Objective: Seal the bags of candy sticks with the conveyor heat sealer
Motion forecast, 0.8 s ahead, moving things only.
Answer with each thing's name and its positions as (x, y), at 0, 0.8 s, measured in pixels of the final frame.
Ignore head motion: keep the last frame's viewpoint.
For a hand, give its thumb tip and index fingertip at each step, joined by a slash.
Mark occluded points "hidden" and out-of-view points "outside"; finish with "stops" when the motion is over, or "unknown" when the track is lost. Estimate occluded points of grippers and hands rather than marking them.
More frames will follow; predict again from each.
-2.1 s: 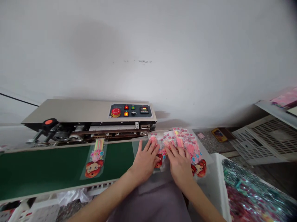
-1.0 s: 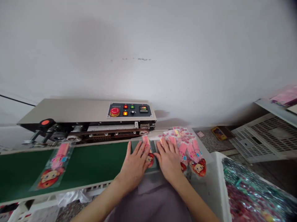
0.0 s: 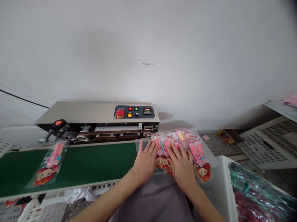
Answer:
bag of candy sticks: (157, 154) (142, 154)
left hand: (159, 156)/(159, 145) (148, 157)/(148, 146)
right hand: (171, 156)/(167, 147) (161, 153)/(155, 146)

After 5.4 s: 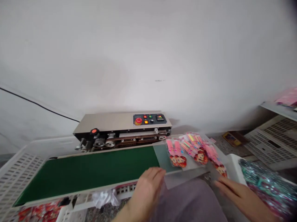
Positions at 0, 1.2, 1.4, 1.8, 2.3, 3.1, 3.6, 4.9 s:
bag of candy sticks: (173, 154) (168, 154) (157, 155) (127, 160) (127, 160) hidden hidden hidden
bag of candy sticks: hidden (180, 154) (174, 154) (175, 155) (153, 155) (99, 162) hidden hidden
bag of candy sticks: hidden hidden hidden (190, 150) (183, 153) (169, 154) (134, 159) hidden
bag of candy sticks: hidden hidden hidden hidden (192, 151) (183, 152) (177, 152) (96, 163)
bag of candy sticks: hidden hidden hidden hidden (200, 145) (200, 145) (198, 145) (182, 150)
left hand: (159, 181)/(167, 174) (169, 159)/(169, 149) (162, 157)/(163, 149) (176, 160)/(176, 151) (168, 156)/(166, 148) (170, 161)/(170, 150) (181, 159)/(180, 149) (174, 152)/(176, 152)
right hand: (215, 179)/(216, 184) (175, 156)/(173, 145) (172, 156)/(171, 147) (188, 157)/(184, 148) (182, 152)/(178, 146) (178, 155)/(176, 148) (199, 149)/(200, 140) (188, 135)/(182, 134)

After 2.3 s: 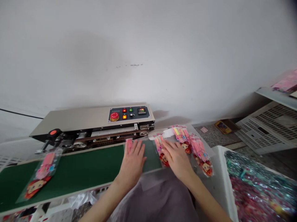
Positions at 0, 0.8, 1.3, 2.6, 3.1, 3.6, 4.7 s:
bag of candy sticks: (130, 155) (51, 173) hidden hidden hidden hidden hidden
bag of candy sticks: (162, 151) (149, 152) (107, 160) hidden hidden hidden hidden
bag of candy sticks: (170, 150) (162, 151) (155, 151) (45, 175) hidden hidden hidden
bag of candy sticks: (182, 141) (182, 141) (181, 141) (162, 147) (162, 158) (156, 153) (124, 156)
left hand: (146, 155)/(146, 146) (149, 159)/(151, 147) (161, 156)/(162, 146) (154, 150)/(157, 150) (156, 159)/(157, 161) (149, 150)/(152, 142) (153, 155)/(154, 145)
right hand: (162, 150)/(159, 143) (158, 153)/(157, 144) (182, 144)/(184, 134) (170, 130)/(165, 130) (163, 136)/(163, 140) (155, 133)/(153, 136) (166, 147)/(162, 141)

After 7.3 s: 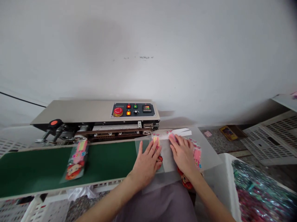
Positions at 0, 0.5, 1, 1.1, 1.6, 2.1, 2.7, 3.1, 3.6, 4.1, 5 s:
bag of candy sticks: (157, 152) (143, 153) (84, 164) (84, 164) (84, 164) hidden hidden hidden hidden hidden hidden
bag of candy sticks: (177, 150) (172, 151) (176, 151) (176, 150) (171, 149) (171, 147) (163, 150) (153, 153) (112, 157) (112, 157) hidden
bag of candy sticks: hidden hidden hidden hidden hidden hidden (175, 151) (168, 152) (164, 153) (163, 154) (159, 160)
left hand: (160, 160)/(161, 147) (147, 155)/(146, 144) (177, 156)/(175, 141) (173, 157)/(172, 143) (179, 152)/(174, 141) (175, 150)/(177, 143) (171, 158)/(170, 145) (154, 160)/(158, 147) (168, 161)/(169, 146) (164, 164)/(165, 150) (165, 145)/(162, 147)
right hand: (173, 144)/(169, 137) (165, 143)/(165, 136) (184, 155)/(184, 144) (186, 152)/(187, 142) (182, 154)/(182, 143) (186, 149)/(187, 140) (176, 153)/(176, 142) (170, 155)/(168, 143) (173, 153)/(173, 143) (166, 135)/(164, 137) (167, 145)/(166, 147)

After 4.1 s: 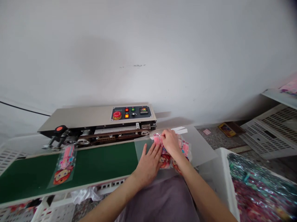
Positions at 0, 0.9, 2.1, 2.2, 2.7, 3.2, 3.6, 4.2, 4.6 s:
bag of candy sticks: (161, 151) (156, 155) (155, 151) (154, 151) (144, 152) (99, 159) (99, 159) hidden hidden
bag of candy sticks: hidden (164, 153) (164, 153) (164, 153) (158, 151) (159, 150) (157, 153) (154, 165) (153, 166)
left hand: (163, 161)/(164, 148) (161, 141)/(158, 143) (156, 154)/(160, 145) (157, 155)/(160, 144) (146, 152)/(148, 142) (162, 160)/(162, 147) (153, 149)/(153, 135) (154, 145)/(155, 147) (156, 146)/(156, 151)
right hand: (163, 134)/(162, 137) (163, 141)/(162, 144) (160, 133)/(156, 136) (162, 135)/(158, 134) (162, 152)/(159, 145) (161, 135)/(160, 136) (157, 136)/(158, 137) (159, 144)/(159, 147) (161, 146)/(160, 147)

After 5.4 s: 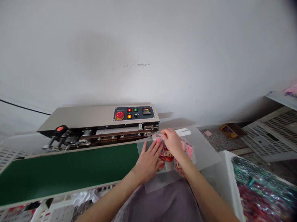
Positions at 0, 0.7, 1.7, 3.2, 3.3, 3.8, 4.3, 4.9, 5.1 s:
bag of candy sticks: (159, 153) (137, 152) (37, 172) hidden hidden hidden hidden hidden hidden
bag of candy sticks: (168, 152) (163, 150) (136, 154) hidden hidden hidden hidden hidden hidden
bag of candy sticks: hidden hidden (164, 151) (155, 161) (155, 162) (157, 160) (158, 153) (134, 154) (116, 159)
bag of candy sticks: hidden hidden hidden hidden hidden (180, 158) (179, 157) (160, 155) (161, 154)
bag of candy sticks: hidden hidden hidden hidden hidden (188, 161) (186, 161) (172, 155) (174, 155)
left hand: (162, 160)/(164, 146) (147, 154)/(149, 143) (147, 156)/(148, 146) (162, 145)/(159, 148) (162, 145)/(159, 148) (154, 143)/(155, 142) (163, 158)/(163, 146) (148, 154)/(149, 144) (164, 159)/(164, 148)
right hand: (165, 135)/(161, 136) (165, 153)/(160, 145) (167, 152)/(164, 143) (164, 145)/(165, 148) (164, 145)/(165, 148) (165, 141)/(165, 144) (177, 142)/(174, 140) (162, 151)/(163, 141) (171, 151)/(173, 140)

